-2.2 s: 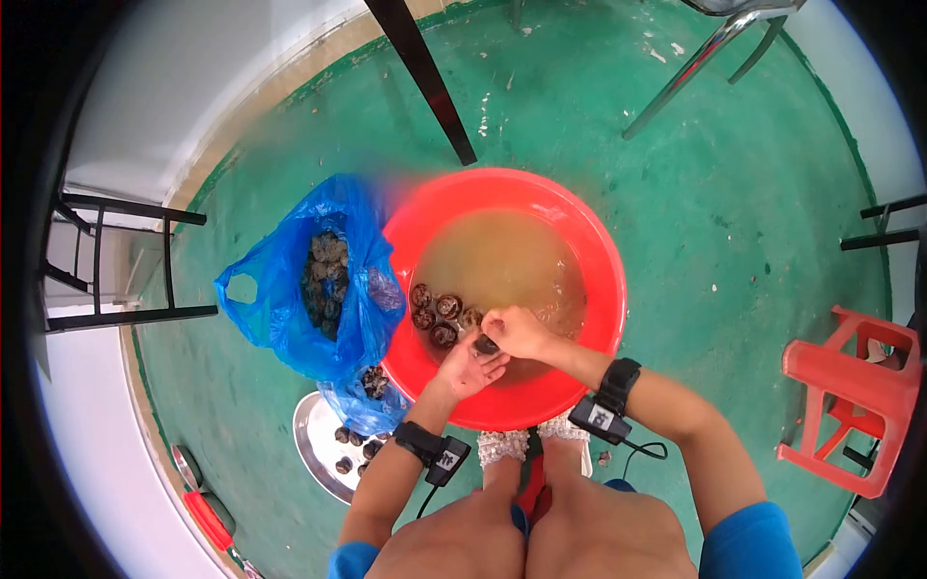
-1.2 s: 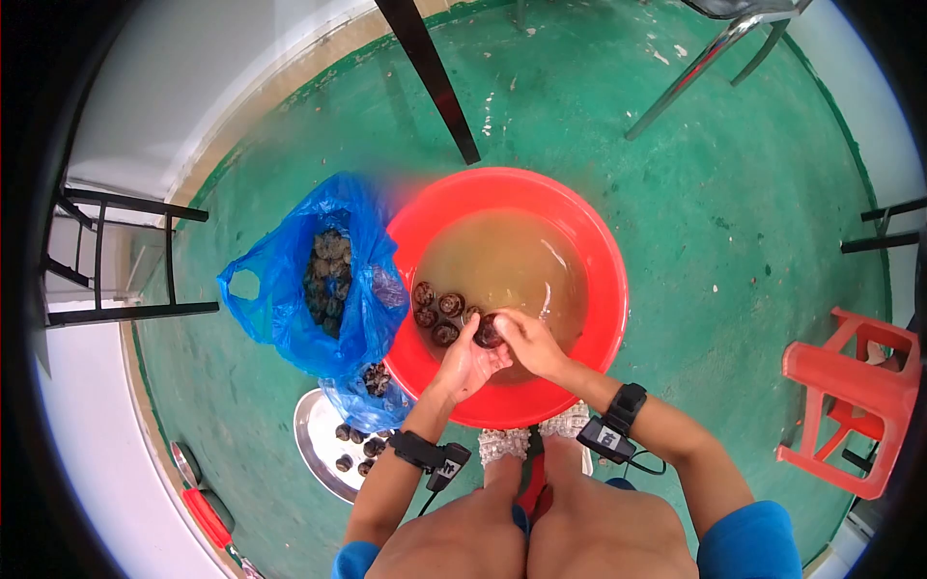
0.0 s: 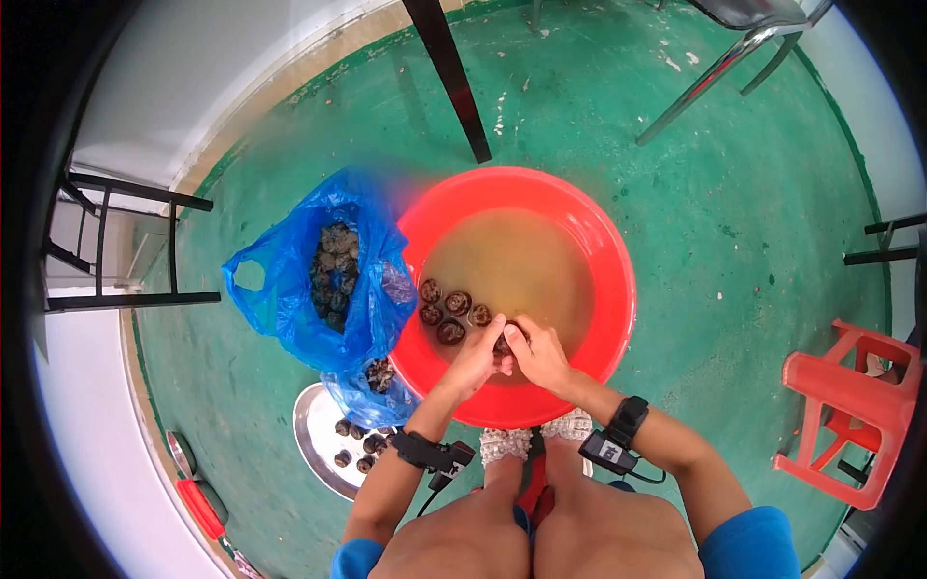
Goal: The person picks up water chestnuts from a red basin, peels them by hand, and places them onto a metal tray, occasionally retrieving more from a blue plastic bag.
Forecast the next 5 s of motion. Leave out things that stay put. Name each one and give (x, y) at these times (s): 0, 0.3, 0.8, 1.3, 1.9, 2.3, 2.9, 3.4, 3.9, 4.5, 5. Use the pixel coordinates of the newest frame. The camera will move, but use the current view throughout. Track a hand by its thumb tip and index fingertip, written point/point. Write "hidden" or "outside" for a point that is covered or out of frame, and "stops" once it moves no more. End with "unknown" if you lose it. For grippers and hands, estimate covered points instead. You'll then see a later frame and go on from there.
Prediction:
dark brown water chestnut: (505, 340) (504, 332) (508, 338) (486, 346) (509, 325) (507, 326) (483, 333) (497, 322) (496, 331) (471, 334) (485, 333)
left hand: (497, 315)/(512, 337) (489, 309)/(511, 332) (495, 315)/(516, 334) (481, 330)/(494, 342) (487, 309)/(514, 331) (489, 311)/(515, 335) (475, 320)/(492, 333) (484, 314)/(507, 321) (480, 315)/(508, 329) (487, 342)/(468, 320) (506, 343)/(497, 319)
right hand: (509, 328)/(512, 333) (510, 328)/(506, 322) (524, 307)/(520, 321) (493, 338)/(490, 342) (502, 329)/(503, 314) (520, 304)/(511, 325) (557, 302)/(566, 305) (498, 322)/(494, 319) (512, 311)/(517, 326) (495, 332)/(489, 336) (492, 323)/(487, 319)

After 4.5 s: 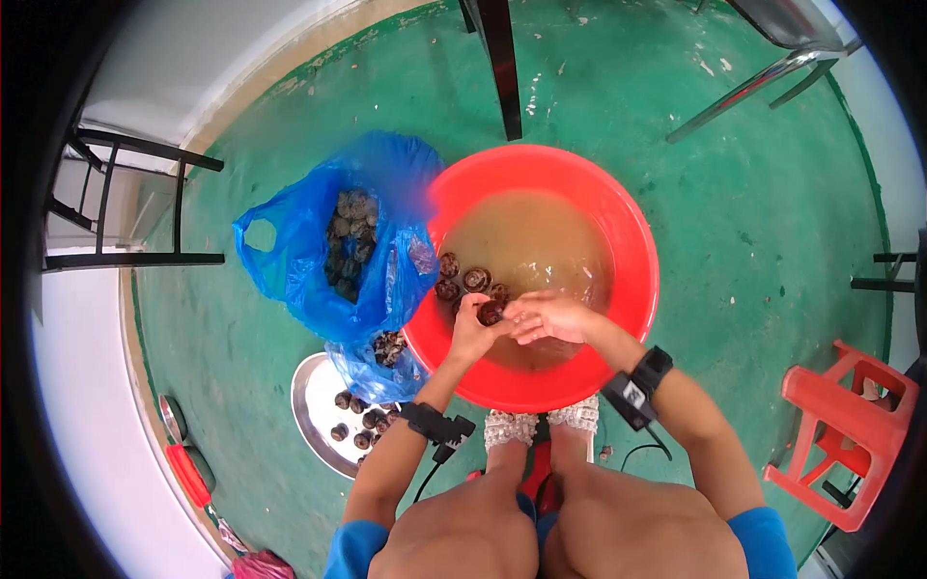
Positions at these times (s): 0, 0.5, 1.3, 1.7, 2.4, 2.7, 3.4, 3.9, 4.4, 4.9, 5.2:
dark brown water chestnut: (490, 313) (509, 313) (493, 319) (499, 317) (330, 392) (348, 433) hidden hidden hidden hidden hidden
dark brown water chestnut: (461, 307) (461, 307) (461, 307) (461, 307) (461, 307) (461, 307) hidden hidden hidden hidden (484, 312)
left hand: (505, 322)/(487, 299) (530, 325)/(522, 300) (485, 301)/(496, 305) (490, 298)/(506, 306) (317, 380)/(336, 383) (351, 425)/(353, 429) (344, 361)/(337, 351) (463, 354)/(454, 342) (479, 326)/(464, 288) (487, 343)/(477, 314) (501, 322)/(483, 307)
right hand: (517, 312)/(510, 317) (519, 303)/(513, 298) (527, 302)/(520, 312) (558, 286)/(565, 290) (609, 317)/(617, 317) (617, 297)/(628, 300) (632, 332)/(633, 329) (633, 320)/(635, 316) (609, 318)/(612, 320) (561, 304)/(569, 300) (560, 308)/(562, 304)

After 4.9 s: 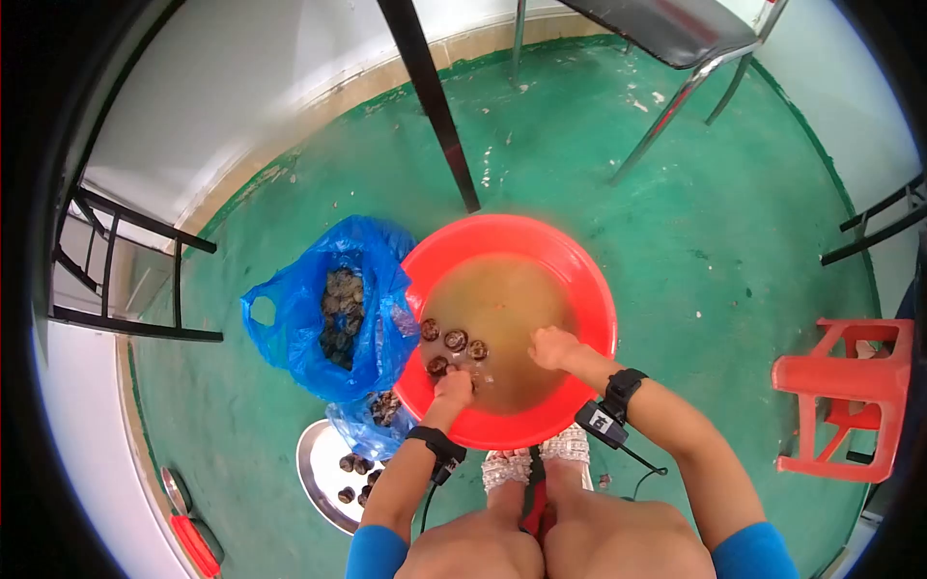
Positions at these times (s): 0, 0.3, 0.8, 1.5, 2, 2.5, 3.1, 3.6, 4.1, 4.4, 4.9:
dark brown water chestnut: hidden (466, 367) (490, 351) (501, 362) (498, 355) (495, 368) (490, 375) (487, 368) (486, 372) (497, 357) (489, 359)
left hand: (473, 395)/(460, 370) (481, 372)/(464, 362) (481, 335)/(496, 355) (493, 335)/(510, 366) (485, 333)/(508, 348) (486, 339)/(503, 361) (482, 357)/(496, 367) (478, 356)/(491, 360) (480, 355)/(490, 356) (486, 345)/(499, 347) (470, 339)/(488, 345)
right hand: (531, 348)/(539, 344) (535, 354)/(536, 351) (484, 372)/(490, 340) (495, 349)/(498, 351) (484, 356)/(489, 347) (493, 342)/(494, 355) (542, 332)/(547, 332) (503, 339)/(509, 340) (493, 360)/(492, 358) (492, 373)/(498, 346) (488, 372)/(492, 342)

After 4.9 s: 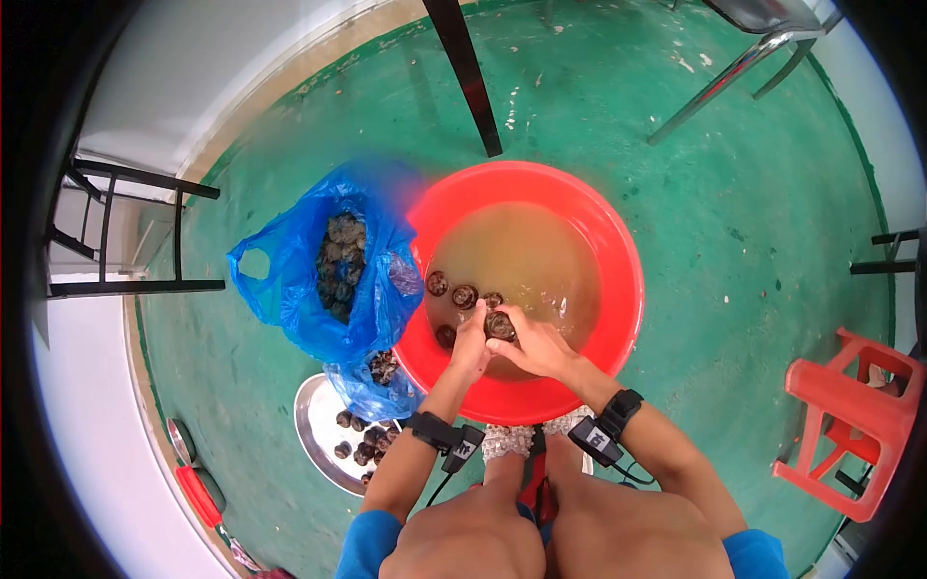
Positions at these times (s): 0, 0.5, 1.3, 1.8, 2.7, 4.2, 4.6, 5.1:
left hand: (480, 302)/(499, 309) (501, 309)/(516, 312) (492, 309)/(510, 316) (495, 301)/(510, 319) (509, 323)/(515, 335) (485, 294)/(486, 273) (477, 285)/(521, 290) (491, 292)/(517, 300)
right hand: (497, 343)/(504, 308) (522, 306)/(519, 315) (510, 321)/(516, 304) (511, 311)/(510, 317) (522, 301)/(527, 308) (520, 298)/(512, 310) (501, 337)/(514, 312) (519, 316)/(521, 319)

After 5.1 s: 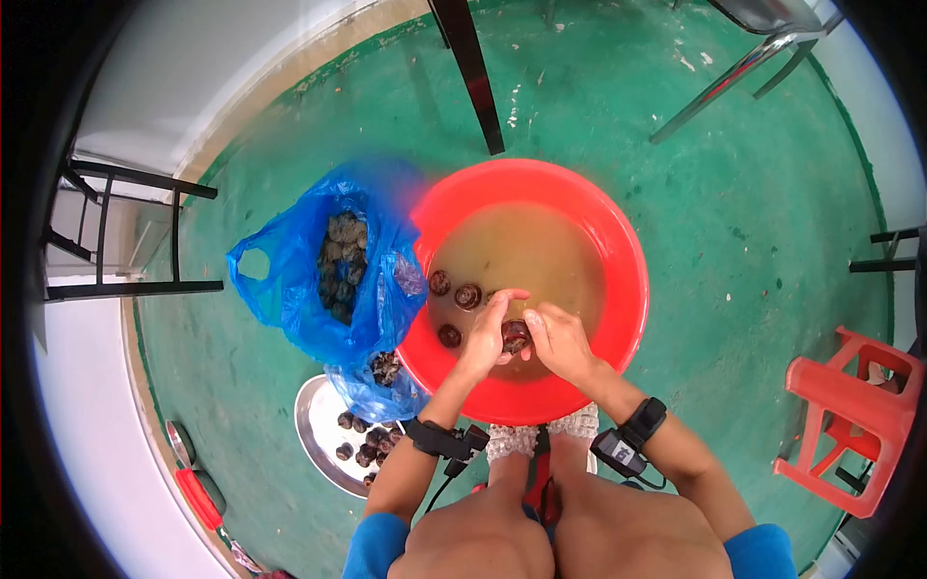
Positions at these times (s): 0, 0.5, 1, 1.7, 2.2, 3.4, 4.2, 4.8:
dark brown water chestnut: (516, 336) (493, 329) (513, 320) (522, 314) (517, 327) (524, 321) stops
left hand: (498, 292)/(523, 300) (488, 302)/(498, 307) (497, 304)/(511, 310) (513, 303)/(524, 321) (507, 302)/(522, 321) (510, 302)/(512, 338) (511, 302)/(527, 316) (514, 308)/(525, 306)
right hand: (527, 317)/(528, 319) (572, 294)/(579, 290) (510, 332)/(512, 306) (530, 293)/(525, 309) (520, 309)/(517, 310) (509, 330)/(523, 312) (529, 288)/(527, 320) (531, 291)/(525, 320)

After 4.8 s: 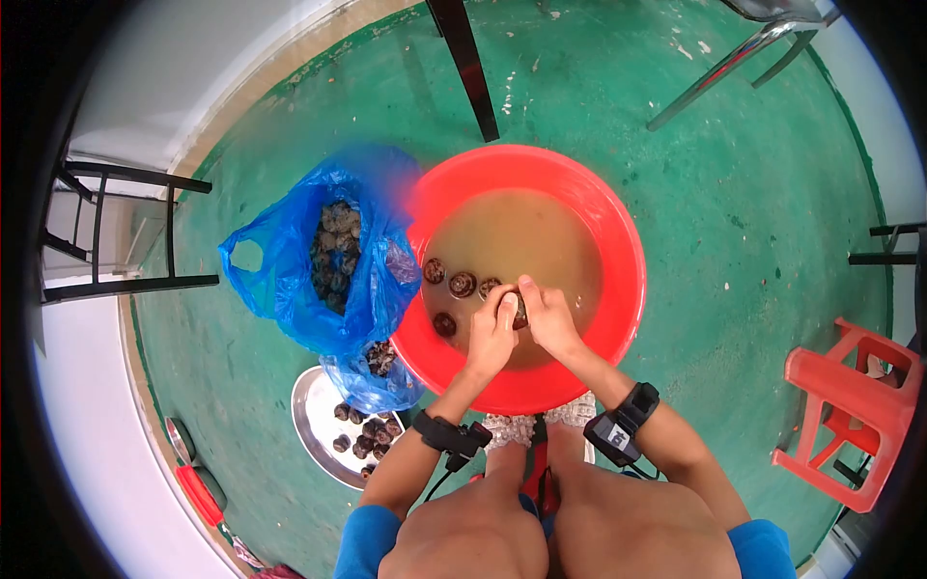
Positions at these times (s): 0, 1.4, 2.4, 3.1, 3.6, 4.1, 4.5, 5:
dark brown water chestnut: (517, 308) (501, 319) (511, 319) (514, 323) (497, 316) (501, 323) (498, 322) (518, 321)
left hand: (508, 295)/(519, 293) (475, 277)/(497, 315) (496, 289)/(509, 316) (506, 295)/(518, 316) (489, 288)/(504, 302) (492, 304)/(508, 311) (485, 298)/(503, 312) (504, 280)/(534, 289)
right hand: (526, 278)/(520, 307) (520, 321)/(518, 314) (522, 322)/(528, 316) (523, 340)/(527, 337) (572, 278)/(575, 277) (525, 303)/(534, 299) (509, 309)/(508, 308) (510, 338)/(517, 298)

